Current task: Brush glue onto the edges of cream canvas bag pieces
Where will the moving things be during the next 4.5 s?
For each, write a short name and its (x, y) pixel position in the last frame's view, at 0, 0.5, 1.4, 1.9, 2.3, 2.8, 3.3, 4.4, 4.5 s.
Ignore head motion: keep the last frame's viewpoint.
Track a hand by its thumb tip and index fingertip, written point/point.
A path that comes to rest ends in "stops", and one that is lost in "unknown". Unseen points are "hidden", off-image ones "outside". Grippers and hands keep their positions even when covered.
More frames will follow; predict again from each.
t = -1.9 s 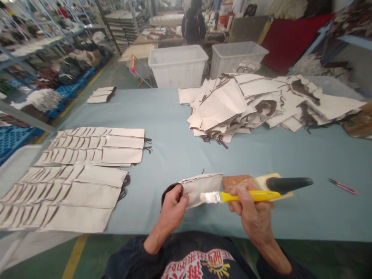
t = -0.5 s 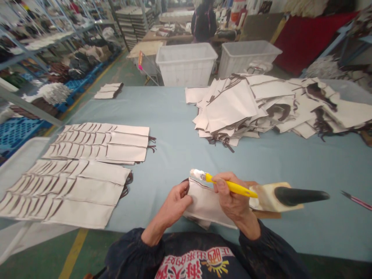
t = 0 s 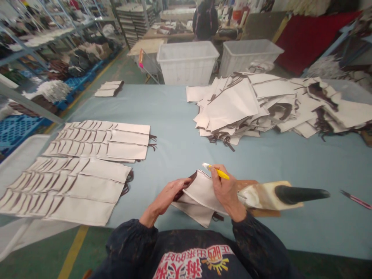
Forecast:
yellow-handled glue brush: (217, 171) (218, 165) (218, 207) (223, 205) (235, 191) (236, 194) (235, 189) (209, 167) (208, 167)
cream canvas bag piece with brown lining: (199, 197) (202, 197) (203, 195) (203, 194) (204, 199) (206, 202) (204, 201) (202, 198) (201, 197)
left hand: (185, 180)/(192, 183) (194, 202)/(192, 205) (195, 201)/(196, 208) (197, 199)/(198, 206) (203, 193)/(202, 193) (199, 193)/(200, 195) (200, 191)/(198, 195) (189, 200)/(189, 203) (191, 201)/(190, 207)
right hand: (212, 169)/(209, 170) (217, 162)/(213, 165) (216, 199)/(211, 208) (219, 198)/(213, 206) (230, 185)/(224, 194) (233, 193)/(225, 197) (225, 183)/(220, 190) (206, 166)/(203, 165) (206, 166)/(203, 166)

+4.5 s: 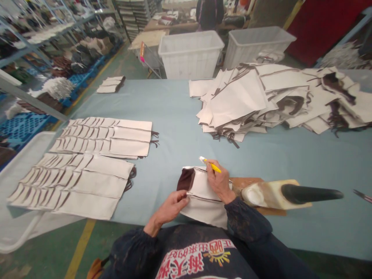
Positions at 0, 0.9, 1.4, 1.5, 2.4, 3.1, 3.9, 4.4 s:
yellow-handled glue brush: (210, 164) (223, 214) (222, 216) (227, 210) (233, 187) (227, 180) (221, 169) (224, 163)
cream canvas bag piece with brown lining: (203, 195) (203, 190) (202, 188) (202, 188) (217, 215) (215, 211) (209, 197) (212, 194)
left hand: (192, 199)/(192, 205) (194, 202)/(201, 209) (194, 201)/(198, 209) (194, 198)/(199, 207) (203, 197)/(200, 201) (202, 192)/(202, 197) (194, 175)/(202, 183) (199, 198)/(199, 203)
right hand: (209, 164)/(206, 163) (221, 206)/(215, 215) (215, 215)/(211, 223) (223, 204)/(216, 213) (227, 182)/(220, 188) (226, 177)/(219, 184) (218, 167)/(214, 168) (221, 161)/(217, 162)

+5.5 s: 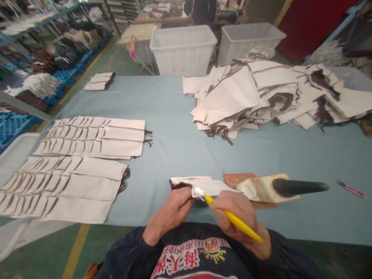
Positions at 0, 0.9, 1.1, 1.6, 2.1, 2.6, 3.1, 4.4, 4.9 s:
yellow-handled glue brush: (224, 212) (245, 194) (235, 206) (232, 194) (219, 182) (231, 172) (232, 180) hidden (259, 213)
cream canvas bag piece with brown lining: (203, 189) (215, 201) (214, 206) (216, 208) (211, 205) (209, 194) (208, 193) (198, 167) (199, 167)
left hand: (193, 198)/(196, 206) (212, 205)/(208, 203) (214, 209)/(211, 207) (208, 198)/(208, 196) (200, 193)/(193, 194) (195, 184)/(191, 185) (194, 185)/(198, 179) (191, 191)/(199, 197) (191, 192)/(197, 197)
right hand: (218, 211)/(211, 218) (236, 188)/(228, 194) (226, 199)/(221, 206) (225, 188)/(219, 194) (218, 181)/(210, 184) (223, 168)/(215, 171) (228, 178)/(220, 181) unknown

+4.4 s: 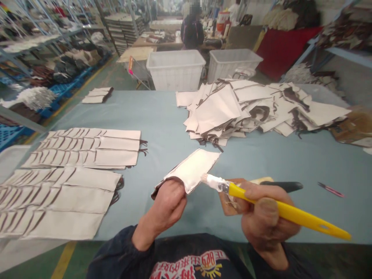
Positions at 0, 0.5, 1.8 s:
yellow-handled glue brush: hidden (237, 206) (259, 206)
cream canvas bag piece with brown lining: (189, 170) (190, 172) (184, 185)
left hand: (182, 193)/(190, 199) (184, 195)/(189, 201) (182, 210)/(186, 218)

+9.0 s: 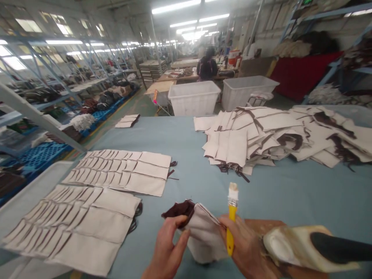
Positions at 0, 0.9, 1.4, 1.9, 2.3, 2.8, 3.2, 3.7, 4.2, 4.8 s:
yellow-handled glue brush: (232, 219) outside outside (301, 254) (302, 269) outside outside outside outside outside
cream canvas bag piece with brown lining: (201, 229) (222, 243) (209, 237) (208, 237) (218, 224) (223, 225) (225, 230) (218, 232) (218, 233) (222, 235)
left hand: (186, 229)/(188, 222) (215, 269)/outside (199, 245)/(197, 233) (200, 264)/(200, 247) (204, 237)/(202, 244) (212, 235)/(212, 243) (219, 246)/(225, 260) (210, 256)/(229, 260) (217, 259)/(228, 271) (226, 263)/(237, 276)
right hand: (222, 226)/(218, 223) outside outside (298, 243)/(290, 249) (298, 266)/(290, 260) outside/(307, 274) outside (313, 262)/outside (297, 267)/outside (309, 275)/outside

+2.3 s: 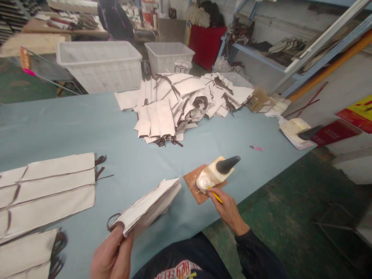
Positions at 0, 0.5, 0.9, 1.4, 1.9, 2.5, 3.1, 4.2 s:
yellow-handled glue brush: (213, 193) (221, 196) (225, 201) (201, 213) (197, 224) (206, 221) (205, 223) (200, 209)
cream canvas bag piece with brown lining: (148, 207) (153, 204) (153, 210) (149, 214) (153, 212) (158, 211) (158, 211) (151, 216)
left hand: (131, 233)/(134, 238) (141, 224)/(143, 230) (148, 229)/(154, 238) (145, 242)/(160, 232) (153, 237)/(165, 238) (163, 232)/(173, 234) (163, 232)/(174, 234) (159, 231)/(168, 235)
right hand: (211, 193)/(209, 191) (219, 195)/(216, 194) (230, 198)/(227, 199) (205, 195)/(203, 209) (197, 206)/(197, 224) (204, 204)/(205, 222) (199, 205)/(203, 224) (202, 191)/(201, 206)

